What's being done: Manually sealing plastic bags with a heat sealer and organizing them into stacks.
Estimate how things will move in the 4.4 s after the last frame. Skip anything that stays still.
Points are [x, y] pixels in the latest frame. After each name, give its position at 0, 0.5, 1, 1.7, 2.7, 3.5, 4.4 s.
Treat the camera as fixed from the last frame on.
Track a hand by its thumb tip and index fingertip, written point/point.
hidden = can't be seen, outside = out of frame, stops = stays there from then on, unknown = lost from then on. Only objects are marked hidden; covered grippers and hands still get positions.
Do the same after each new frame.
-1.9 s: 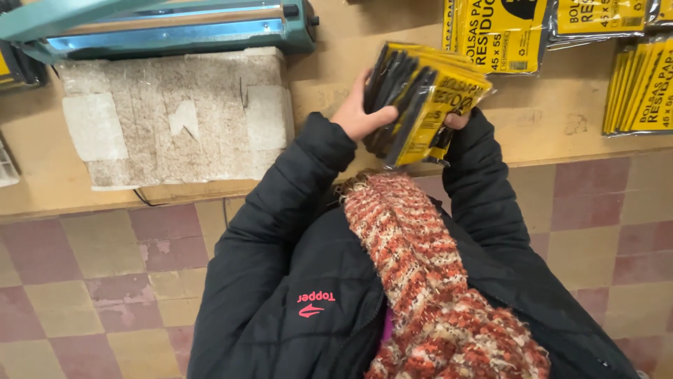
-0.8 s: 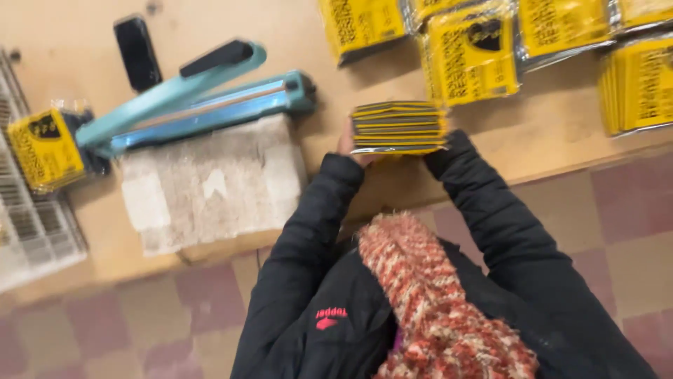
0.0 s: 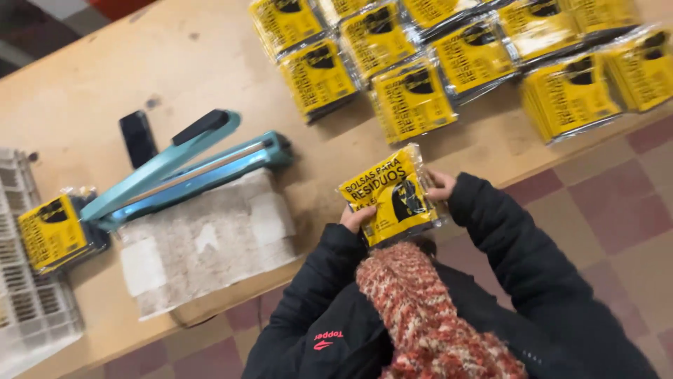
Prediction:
stack of yellow trash bag packets: [391, 197] [457, 222] [390, 230] [386, 228] [467, 157] hidden hidden
left hand: [374, 209]/[380, 195] [433, 230]/[436, 216] [395, 248]/[402, 238] [421, 271]/[408, 250] [369, 277]/[380, 284] [323, 302]/[338, 304] [288, 261]/[285, 264]
right hand: [421, 197]/[410, 181] [469, 248]/[472, 223] [408, 221]/[409, 196] [379, 249]/[366, 236] [394, 198]/[397, 194] [334, 269]/[352, 259] [250, 121]/[268, 92]

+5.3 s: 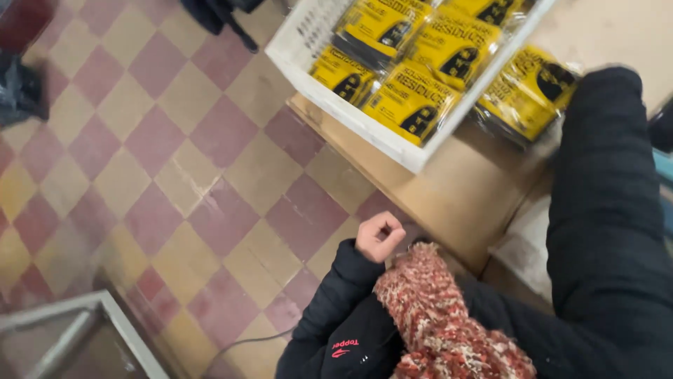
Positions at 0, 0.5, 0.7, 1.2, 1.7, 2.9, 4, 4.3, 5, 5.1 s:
teal heat sealer: [664, 189] [664, 189] [664, 189] [664, 189] [664, 189] [664, 189] [535, 128] [526, 130] [507, 158] [509, 153]
yellow trash bag packet: [529, 89] [515, 100] [427, 189] [449, 199] [474, 192] [488, 179] [485, 180] [486, 181] [483, 193] [483, 193]
left hand: [402, 234]/[397, 236] [416, 211]/[408, 184] [409, 183]/[405, 153] [433, 158]/[439, 154] [450, 142]/[445, 142] [466, 141]/[457, 140] [464, 145]/[454, 145] [470, 145]/[459, 143] [384, 92]/[375, 86] [406, 109]/[396, 104]
right hand: [504, 58]/[520, 44] [508, 136]/[526, 125] [456, 194]/[470, 179] [500, 192]/[497, 191] [511, 179]/[516, 180] [531, 168]/[539, 173] [528, 136]/[554, 145] [530, 140]/[556, 146] [537, 146]/[561, 149] [536, 145]/[559, 149]

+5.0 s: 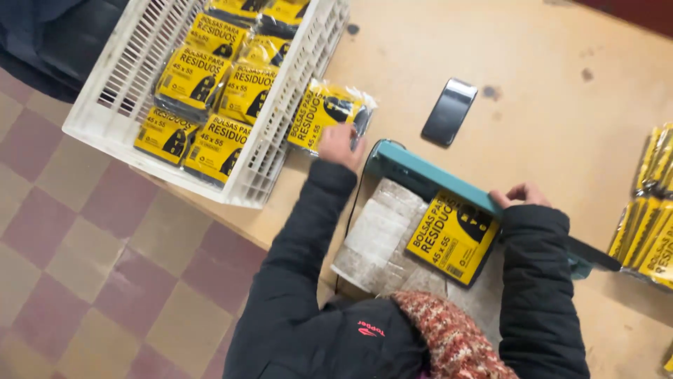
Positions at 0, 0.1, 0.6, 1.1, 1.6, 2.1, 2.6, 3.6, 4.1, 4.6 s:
teal heat sealer: [478, 205] [479, 201] [487, 193] [484, 189] [484, 193] [469, 192] stops
yellow trash bag packet: [453, 237] [453, 237] [462, 222] [460, 220] [461, 222] [439, 220] [439, 229] [446, 250] [508, 323] [550, 315]
yellow trash bag packet: [326, 119] [326, 119] [326, 119] [326, 119] [326, 119] [326, 119] [326, 119] [326, 119] [301, 115] [398, 203]
left hand: [363, 140]/[355, 134] [385, 158]/[376, 153] [435, 222]/[425, 214] [433, 213]/[428, 216] [435, 230]/[435, 208] [419, 213]/[411, 188] [418, 209]/[424, 194] [412, 201]/[414, 202] [307, 148]/[312, 140] [391, 243]/[403, 237]
right hand: [493, 192]/[511, 196] [493, 191]/[510, 195] [499, 180]/[515, 184] [497, 177]/[513, 182] [494, 179]/[509, 182] [456, 231]/[473, 228] [463, 227]/[467, 221] [462, 252]/[469, 241] [541, 313]/[559, 315] [419, 225]/[411, 214]

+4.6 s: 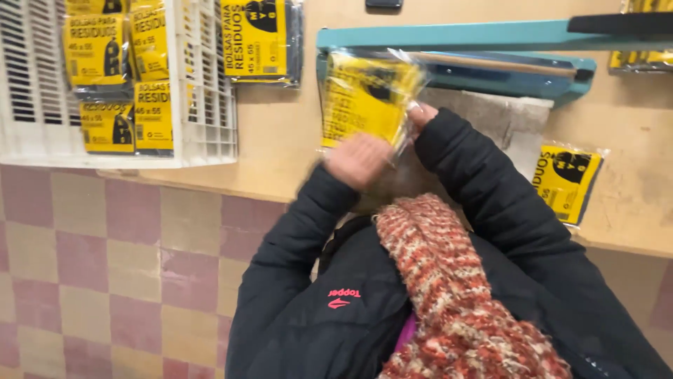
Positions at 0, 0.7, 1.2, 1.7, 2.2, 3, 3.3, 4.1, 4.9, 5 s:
teal heat sealer: [457, 53] [457, 53] [457, 53] [450, 45] [433, 52] [438, 48] [452, 51] [466, 29] stops
yellow trash bag packet: [368, 103] [417, 115] [421, 105] [425, 105] [429, 109] [429, 109] [429, 109] [433, 85] [557, 153] [565, 144]
yellow trash bag packet: [256, 38] [256, 38] [256, 38] [256, 38] [256, 38] [325, 91] [367, 135] [368, 126] [369, 116] [395, 113]
left hand: [375, 153]/[382, 142] [388, 73]/[390, 75] [387, 72]/[377, 69] [394, 69]/[384, 68] [334, 63]/[324, 67] [333, 135]/[334, 131] [376, 163]/[362, 135] [355, 104]/[338, 98] [350, 90]/[349, 83] [371, 93]/[370, 86]
right hand: [405, 115]/[394, 106] [464, 83]/[460, 85] [468, 62]/[477, 64] [447, 25]/[471, 17] [444, 40]/[467, 24] [449, 41]/[471, 27] [453, 42]/[474, 33] [470, 67]/[479, 69] [572, 149]/[600, 136] [551, 131]/[587, 114]

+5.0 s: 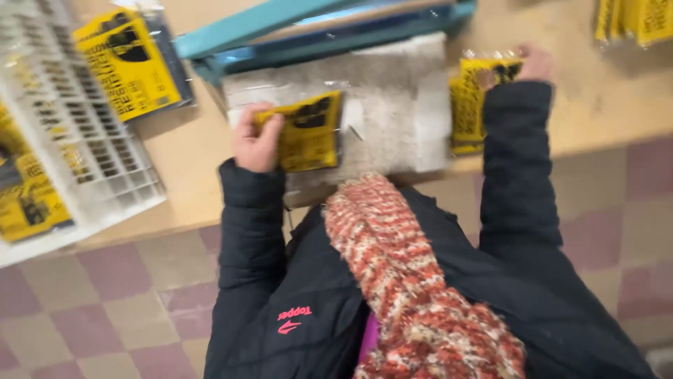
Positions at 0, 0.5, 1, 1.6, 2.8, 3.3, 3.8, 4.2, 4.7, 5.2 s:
teal heat sealer: [326, 29] [326, 29] [326, 29] [333, 51] [349, 57] [356, 52] [334, 59] stops
yellow trash bag packet: [486, 97] [489, 125] [489, 125] [489, 125] [489, 125] [489, 125] [489, 125] [489, 125] hidden hidden
yellow trash bag packet: [302, 133] [349, 119] [336, 101] [339, 107] [342, 107] [342, 107] [339, 95] [432, 94] [488, 124] [488, 124]
yellow trash bag packet: [128, 63] [128, 63] [128, 63] [128, 63] [289, 165] [300, 155] [293, 150] [276, 156] [327, 146] [339, 126]
left hand: [276, 116]/[271, 110] [304, 97]/[305, 98] [296, 78]/[291, 81] [297, 80]/[291, 84] [308, 197]/[308, 184] [285, 144]/[253, 133] [276, 138]/[259, 125] [252, 142]/[245, 129] [291, 130]/[292, 125] [295, 107]/[294, 107]
right hand: [475, 82]/[504, 53] [380, 62]/[382, 64] [358, 65]/[373, 65] [334, 34]/[349, 20] [336, 48]/[352, 37] [347, 23]/[355, 16] [364, 86]/[385, 71] [464, 83]/[469, 69] [394, 118]/[394, 88] [366, 70]/[367, 69]

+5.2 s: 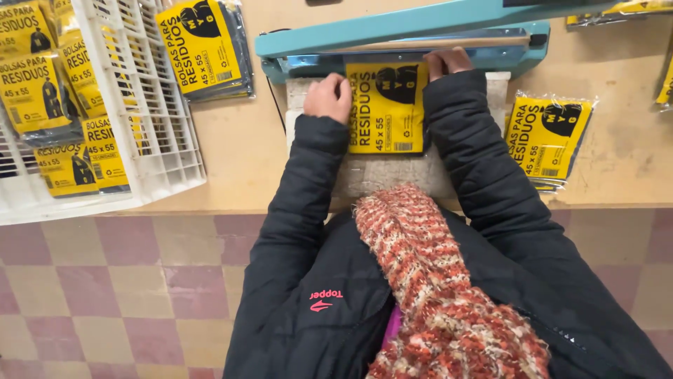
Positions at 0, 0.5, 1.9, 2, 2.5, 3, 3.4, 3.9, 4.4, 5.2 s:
teal heat sealer: [405, 39] [405, 39] [394, 31] [394, 33] [404, 16] [417, 29] [500, 9] stops
yellow trash bag packet: [387, 108] [387, 94] [390, 89] [390, 89] [390, 89] [390, 89] [418, 79] [539, 96] [587, 120] [587, 120]
yellow trash bag packet: [200, 45] [200, 45] [184, 58] [182, 46] [197, 40] [276, 81] [394, 118] [351, 116] [461, 110] [435, 75]
left hand: [346, 82]/[344, 82] [342, 66]/[338, 68] [224, 72]/[217, 57] [212, 70]/[202, 53] [232, 61]/[229, 53] [296, 141]/[297, 130] [362, 136]/[336, 103] [307, 95]/[297, 82] [368, 85]/[367, 73] [363, 50]/[358, 49]
right hand: [430, 54]/[430, 54] [428, 52]/[442, 57] [402, 22]/[418, 12] [401, 25]/[418, 15] [404, 21]/[418, 13] [425, 16]/[434, 13] [444, 75]/[471, 62] [570, 92]/[585, 90] [445, 85]/[442, 72] [448, 34]/[459, 33]

